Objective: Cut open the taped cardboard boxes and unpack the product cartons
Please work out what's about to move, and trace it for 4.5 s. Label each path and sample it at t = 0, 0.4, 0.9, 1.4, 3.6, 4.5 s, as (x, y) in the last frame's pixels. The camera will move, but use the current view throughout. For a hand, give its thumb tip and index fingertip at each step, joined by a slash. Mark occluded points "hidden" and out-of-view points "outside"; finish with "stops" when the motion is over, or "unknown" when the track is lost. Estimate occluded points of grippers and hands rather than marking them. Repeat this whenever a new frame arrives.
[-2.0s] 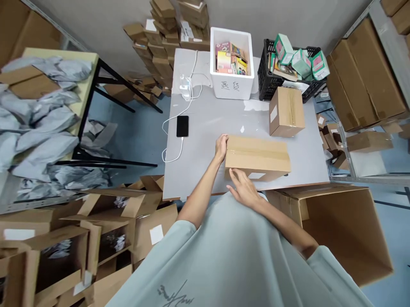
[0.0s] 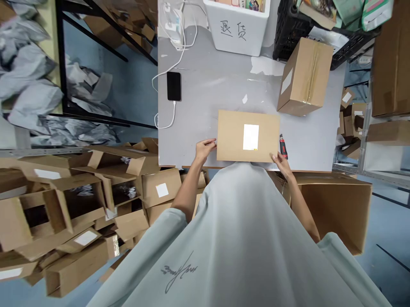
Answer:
long taped cardboard box: (248, 136) (248, 137) (250, 135) (249, 125) (245, 126) (269, 122)
left hand: (217, 143)/(216, 140) (218, 150)/(217, 146) (209, 131)/(211, 136) (209, 126)/(206, 127) unknown
right hand: (271, 155)/(271, 149) (263, 164)/(268, 153) (286, 144)/(282, 149) (286, 131)/(278, 132) (271, 151)/(267, 145) (278, 136)/(279, 124)

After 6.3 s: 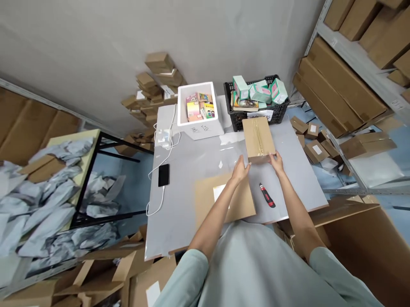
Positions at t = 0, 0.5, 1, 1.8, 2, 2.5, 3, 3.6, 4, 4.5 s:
long taped cardboard box: (224, 200) (224, 200) (224, 200) (224, 197) (220, 201) (221, 199) (226, 207) (224, 209) (222, 210) (220, 209)
squarish taped cardboard box: (259, 140) (280, 137) (278, 128) stops
red and black utility knife: (267, 195) (267, 195) (267, 195) (253, 172) (249, 172) (274, 190) (276, 191) (268, 191) (269, 191) (272, 185)
left hand: (251, 163)/(244, 154) (275, 166)/(271, 154) (238, 180)/(234, 173) unknown

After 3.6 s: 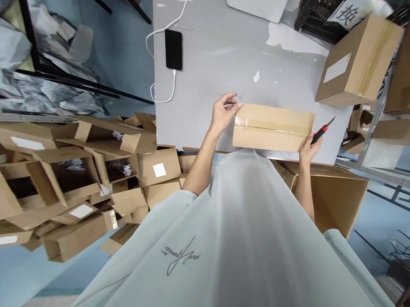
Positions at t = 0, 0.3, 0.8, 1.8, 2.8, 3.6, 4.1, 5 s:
long taped cardboard box: (273, 129) (272, 129) (270, 127) (263, 127) (245, 122) (248, 124) (266, 127) (269, 128)
red and black utility knife: (321, 132) (321, 133) (329, 129) (318, 132) (253, 131) (247, 130) (308, 130) (299, 134)
left hand: (242, 104)/(236, 94) (241, 105)/(241, 97) (240, 102)/(236, 86) (241, 109)/(241, 97) (238, 109)/(239, 105) (241, 113)/(240, 105) (240, 112)/(239, 106) (239, 115)/(227, 110)
right hand: (314, 133)/(310, 137) (314, 133)/(310, 138) (321, 131)/(321, 131) (314, 133)/(315, 133) (258, 137)/(254, 127) (249, 134)/(249, 131) (305, 131)/(303, 129) (293, 131)/(293, 135)

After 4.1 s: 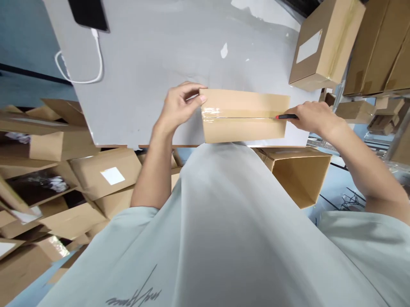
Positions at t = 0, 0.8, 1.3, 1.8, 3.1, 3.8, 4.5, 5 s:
long taped cardboard box: (244, 116) (238, 116) (232, 106) (262, 104) (241, 110) stops
red and black utility knife: (286, 117) (273, 120) (276, 116) (304, 117) (220, 130) (216, 134) (214, 128) (211, 134)
left hand: (209, 97)/(208, 90) (209, 101)/(192, 95) (179, 101)/(173, 102) unknown
right hand: (283, 118)/(281, 116) (270, 117)/(270, 122) (275, 118)/(269, 118) (301, 121)/(304, 111) (220, 140)/(221, 118) (221, 158)/(216, 128) (220, 147)/(220, 123) (218, 156)/(212, 130)

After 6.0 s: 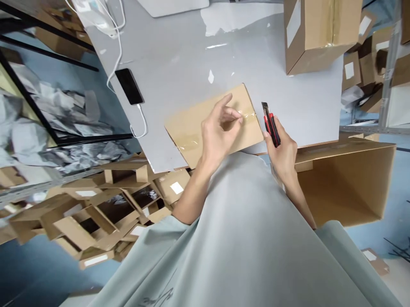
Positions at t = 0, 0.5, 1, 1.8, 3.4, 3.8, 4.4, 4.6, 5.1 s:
long taped cardboard box: (214, 126) (214, 126) (214, 126) (207, 132) (211, 122) (225, 129) (201, 136) stops
red and black utility knife: (270, 125) (262, 137) (264, 139) (259, 140) (269, 122) (270, 119) (199, 145) (201, 143) (195, 141)
left hand: (245, 119)/(235, 94) (239, 123)/(229, 98) (209, 103)/(216, 78) (249, 129)/(247, 111) (160, 138)/(170, 132) (184, 132)/(194, 122) (191, 157)/(189, 129) stops
right hand: (269, 133)/(272, 116) (261, 146)/(264, 130) (264, 150)/(267, 130) (261, 153)/(261, 131) (263, 121)/(269, 126) (265, 129)/(273, 125) (196, 149)/(209, 141) (199, 146)/(209, 138) (192, 143)/(204, 139)

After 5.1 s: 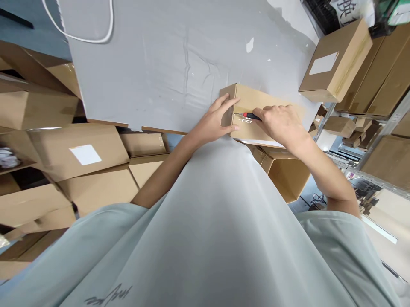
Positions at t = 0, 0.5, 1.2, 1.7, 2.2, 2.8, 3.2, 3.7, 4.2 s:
long taped cardboard box: (261, 114) (267, 116) (251, 116) (248, 115) (272, 125) (281, 127) (280, 126) (280, 129) (281, 123)
red and black utility knife: (250, 116) (293, 126) (304, 125) (283, 129) (302, 131) (267, 148) (261, 147) (256, 141) (262, 157)
left hand: (243, 131)/(239, 99) (244, 129)/(234, 97) (227, 127)/(215, 91) (202, 116)/(187, 83) (238, 116)/(236, 104) (256, 115)/(261, 109) (261, 116)/(263, 107) (267, 119)/(264, 111) (264, 104)/(264, 99)
right hand: (255, 117)/(256, 117) (293, 126)/(292, 127) (300, 126)/(298, 126) (284, 128)/(277, 124) (302, 135)/(303, 125) (265, 155)/(268, 138) (261, 154)/(264, 136) (250, 157)/(261, 134) (261, 163)/(261, 145)

